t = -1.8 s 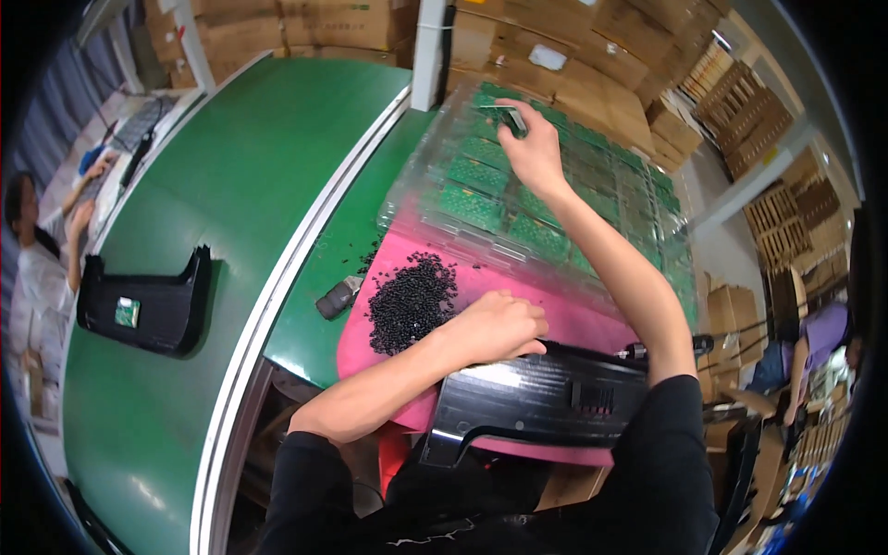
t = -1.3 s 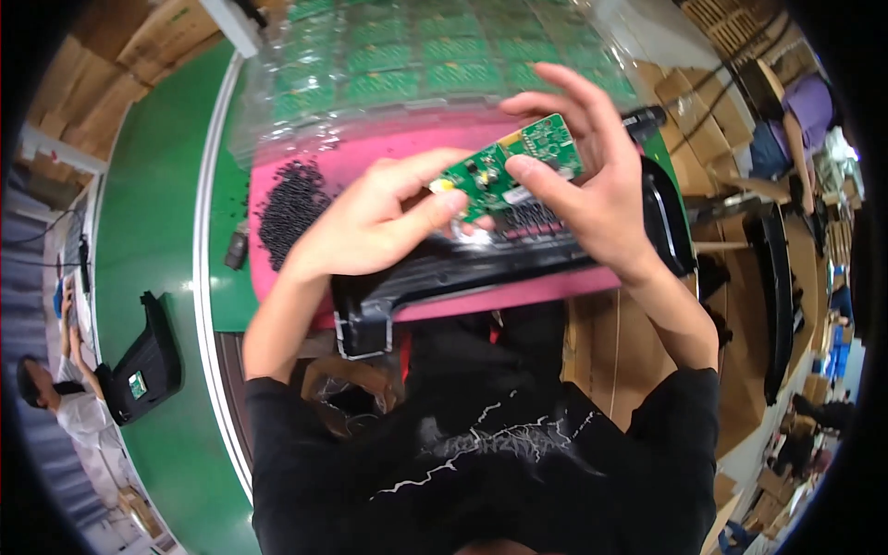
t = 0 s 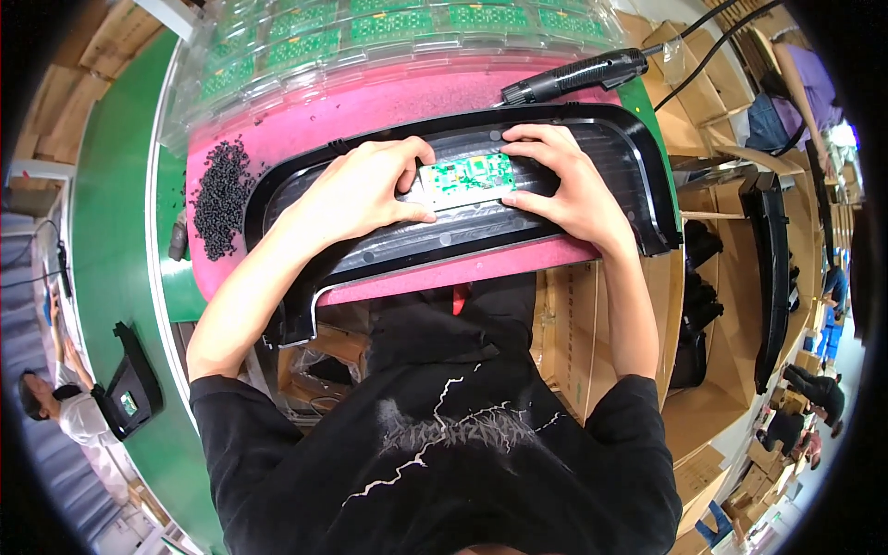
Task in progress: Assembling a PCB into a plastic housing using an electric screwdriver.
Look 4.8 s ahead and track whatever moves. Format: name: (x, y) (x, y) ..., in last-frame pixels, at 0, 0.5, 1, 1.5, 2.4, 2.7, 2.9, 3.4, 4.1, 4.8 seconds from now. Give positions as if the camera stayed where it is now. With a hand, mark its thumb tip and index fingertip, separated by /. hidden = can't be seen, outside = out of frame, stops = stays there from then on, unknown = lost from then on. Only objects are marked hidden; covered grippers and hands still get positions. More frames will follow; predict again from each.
green circuit board: (469, 180) (459, 165) stops
black plastic housing: (458, 208) (416, 201) (431, 194) stops
black electric screwdriver: (576, 78) (576, 78) (547, 38) (526, 11) (599, 104) (560, 82) (554, 75) (550, 46) (526, 26) (519, 50)
left hand: (425, 217)/(421, 163) (283, 138)/(283, 111) (251, 183)/(253, 168) (272, 149)/(269, 137) (423, 160)/(428, 144) (421, 153)/(429, 129) (408, 128)/(416, 116) (417, 139)/(416, 130) (412, 155)/(415, 151) (414, 141)/(419, 137)
right hand: (511, 200)/(509, 150) (598, 115)/(614, 73) (585, 14)/(619, 4) outside (823, 209)/(702, 32) (770, 185)/(622, 7) (751, 157)/outside (563, 25)/(531, 19) (538, 4)/(520, 8) (632, 25)/(540, 0)

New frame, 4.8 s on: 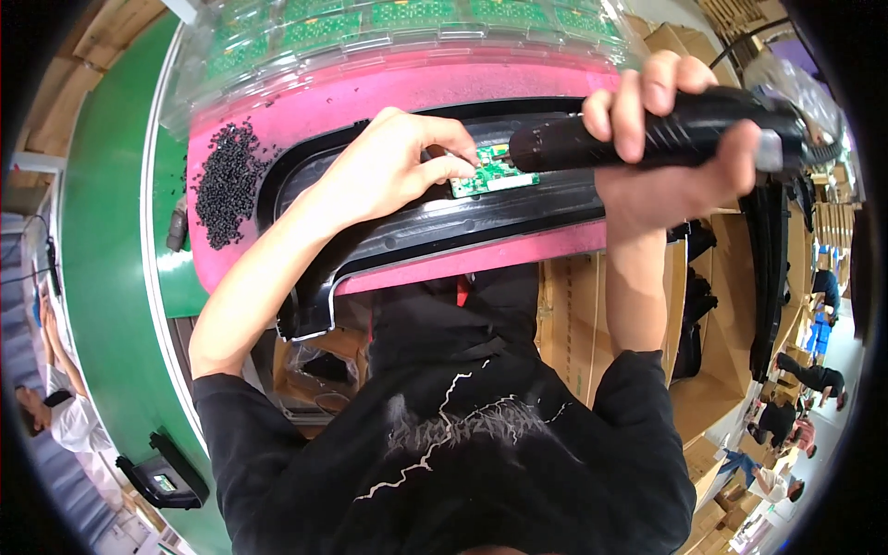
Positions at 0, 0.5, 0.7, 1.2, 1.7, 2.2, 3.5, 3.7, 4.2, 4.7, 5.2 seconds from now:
black electric screwdriver: (659, 136) (647, 136) (595, 100) (547, 60) (620, 122) (634, 148) (638, 167) (652, 181) (659, 134) (635, 112) (571, 79)
left hand: (465, 167)/(469, 159) (464, 148)/(467, 142) (445, 100)/(440, 116) (428, 103)/(426, 105) (449, 160)/(445, 149) (456, 168)/(459, 167) (456, 178)/(453, 164) (461, 181)/(461, 168) (439, 153)/(436, 116) (416, 105)/(409, 99) (341, 138)/(337, 112)
right hand: (761, 146)/(685, 77) (773, 205)/(672, 75) (626, 89)/(543, 50) (485, 63)/(458, 45) (763, 176)/(619, 40) (766, 229)/(637, 82) (753, 259)/(635, 109) (774, 275)/(683, 132) (665, 117)/(635, 98) (615, 102)/(588, 97) (603, 77)/(588, 86)

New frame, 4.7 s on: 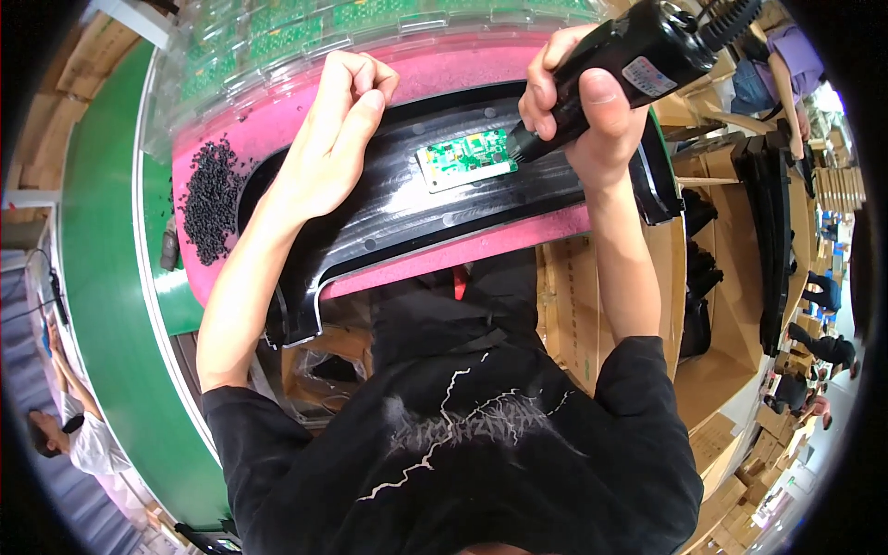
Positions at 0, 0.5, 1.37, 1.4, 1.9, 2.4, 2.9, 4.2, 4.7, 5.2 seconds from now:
green circuit board: (468, 160) (468, 160) (89, 153) (56, 175) (105, 405) (168, 483) stops
black plastic housing: (444, 187) (444, 187) (81, 123) (55, 160) (97, 374) (128, 426) stops
black electric screwdriver: (610, 79) (542, 53) (561, 49) stops
black plastic housing: hidden hidden (795, 265) (795, 263) (777, 234) (708, 132) (491, 189) (482, 200) (469, 204) (469, 204)
green circuit board: hidden hidden hidden hidden hidden hidden hidden outside (529, 123) (523, 172)
left hand: (378, 98)/(369, 93) (310, 141)/(304, 115) (128, 319)/(110, 310) (119, 328)/(108, 316) (110, 392)/(106, 367) (163, 211)/(184, 178) (363, 142)/(354, 126) (377, 143)/(353, 76) (442, 149)/(494, 84) (463, 198)/(471, 138)
right hand: (577, 67)/(551, 65) (560, 42)/(549, 55) (798, 224)/(822, 234) (796, 226)/(822, 234) (788, 221)/(794, 220) (734, 215)/(743, 199) (527, 48)/(519, 19) outside (572, 144)/(587, 40) (555, 191)/(554, 138)

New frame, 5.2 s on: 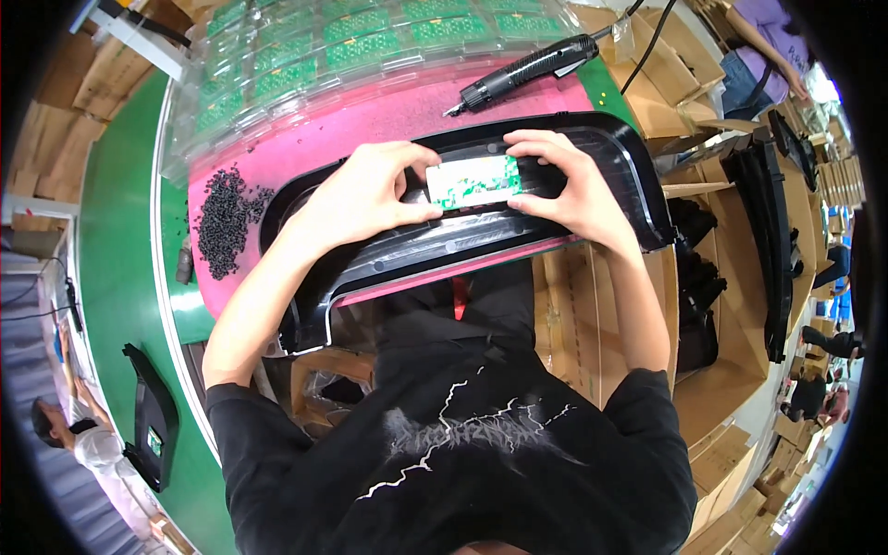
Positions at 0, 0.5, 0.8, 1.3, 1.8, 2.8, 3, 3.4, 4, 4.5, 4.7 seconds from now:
black electric screwdriver: (529, 72) (529, 72) (529, 72) (527, 71) (516, 46) (579, 129) (607, 151) (600, 186) (627, 134) (596, 97) (587, 87)
left hand: (431, 213)/(438, 160) (429, 222)/(428, 178) (430, 223)/(429, 176) (432, 219)/(430, 166) (437, 207)/(432, 166) (426, 203)/(429, 190) (405, 157)/(408, 151) (429, 194)/(429, 182) (423, 177)/(410, 174) (435, 198)/(421, 194) (437, 207)/(427, 200)
right hand: (519, 202)/(513, 153) (511, 207)/(508, 160) (512, 208)/(507, 161) (564, 90)/(583, 41) (500, 15)/outside (706, 109)/(557, 79) (744, 203)/(594, 97) (749, 322)/(633, 145) (707, 164)/(578, 85) (598, 69)/(545, 69) (582, 70)/(533, 71)

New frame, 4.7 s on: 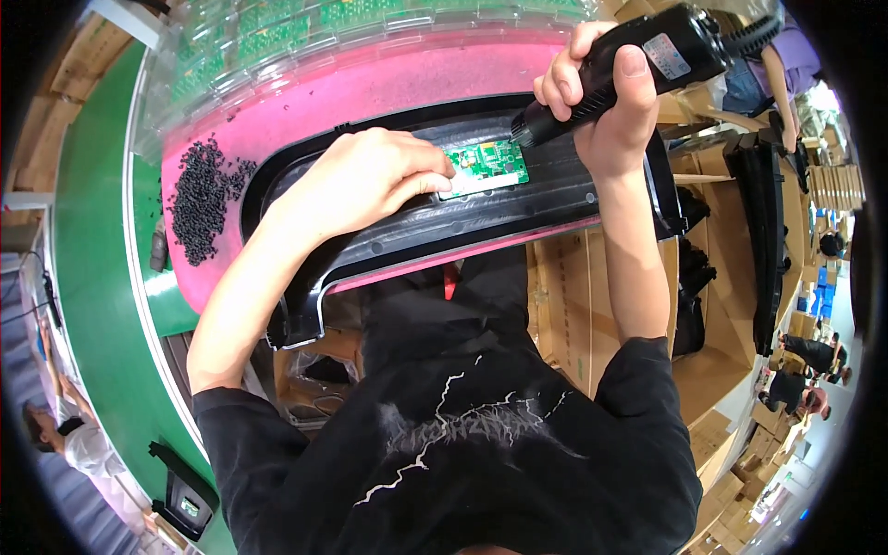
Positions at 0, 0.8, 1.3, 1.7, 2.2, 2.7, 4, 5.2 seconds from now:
black electric screwdriver: (622, 72) (646, 170) (590, 98) (539, 60) (581, 95) (617, 129) (600, 162) (576, 146)
left hand: (446, 186)/(433, 178) (450, 194)/(439, 173) (431, 137)/(427, 129) (420, 105)/(397, 110) (427, 154)/(418, 138) (442, 176)/(436, 153) (439, 186)/(441, 164) (437, 178)/(425, 159)
right hand: (633, 56)/(570, 48) (801, 285)/(699, 124) (673, 115)/(532, 49) (528, 49)/(468, 54) (667, 84)/(529, 43) (771, 165)/(630, 61) (749, 193)/(620, 96) (625, 182)/(504, 102)

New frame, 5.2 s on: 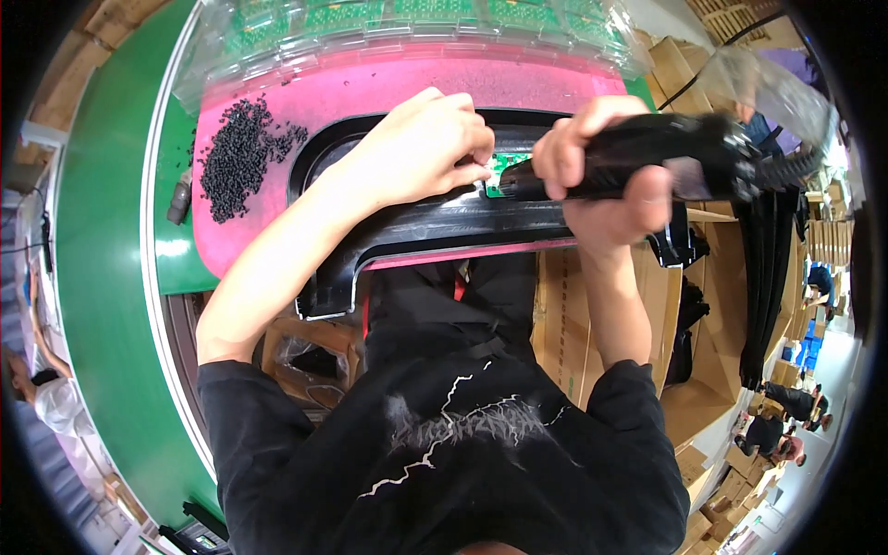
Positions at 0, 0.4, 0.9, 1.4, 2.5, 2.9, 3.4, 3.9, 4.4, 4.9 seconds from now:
black electric screwdriver: (631, 161) (681, 194) (704, 190) (685, 145) (649, 127) (606, 88) stops
black plastic housing: (483, 205) (483, 205) (483, 205) (483, 205) (483, 205) (517, 200) (489, 199) (76, 180) (87, 311) (55, 350)
green circuit board: (505, 172) (505, 172) (505, 172) (505, 172) (505, 172) (523, 180) (484, 188) (40, 154) (83, 337) (60, 353)
black plastic housing: hidden hidden hidden hidden hidden hidden (779, 284) (793, 269) (657, 201) (687, 303)
left hand: (486, 175)/(476, 155) (497, 180)/(492, 163) (505, 192)/(523, 156) (478, 193)/(495, 163) (474, 196)/(490, 172) (474, 156)/(489, 128) (350, 150)/(337, 143) (119, 300)/(102, 275) (94, 336)/(99, 318) (59, 283)/(52, 250)
right hand: (682, 188)/(582, 114) (775, 289)/(699, 153) (767, 237)/(686, 136) (694, 137)/(638, 111) (672, 99)/(634, 94) (701, 133)/(692, 122) (774, 256)/(791, 263) (797, 271)/(802, 276) (668, 248)/(681, 237) unknown

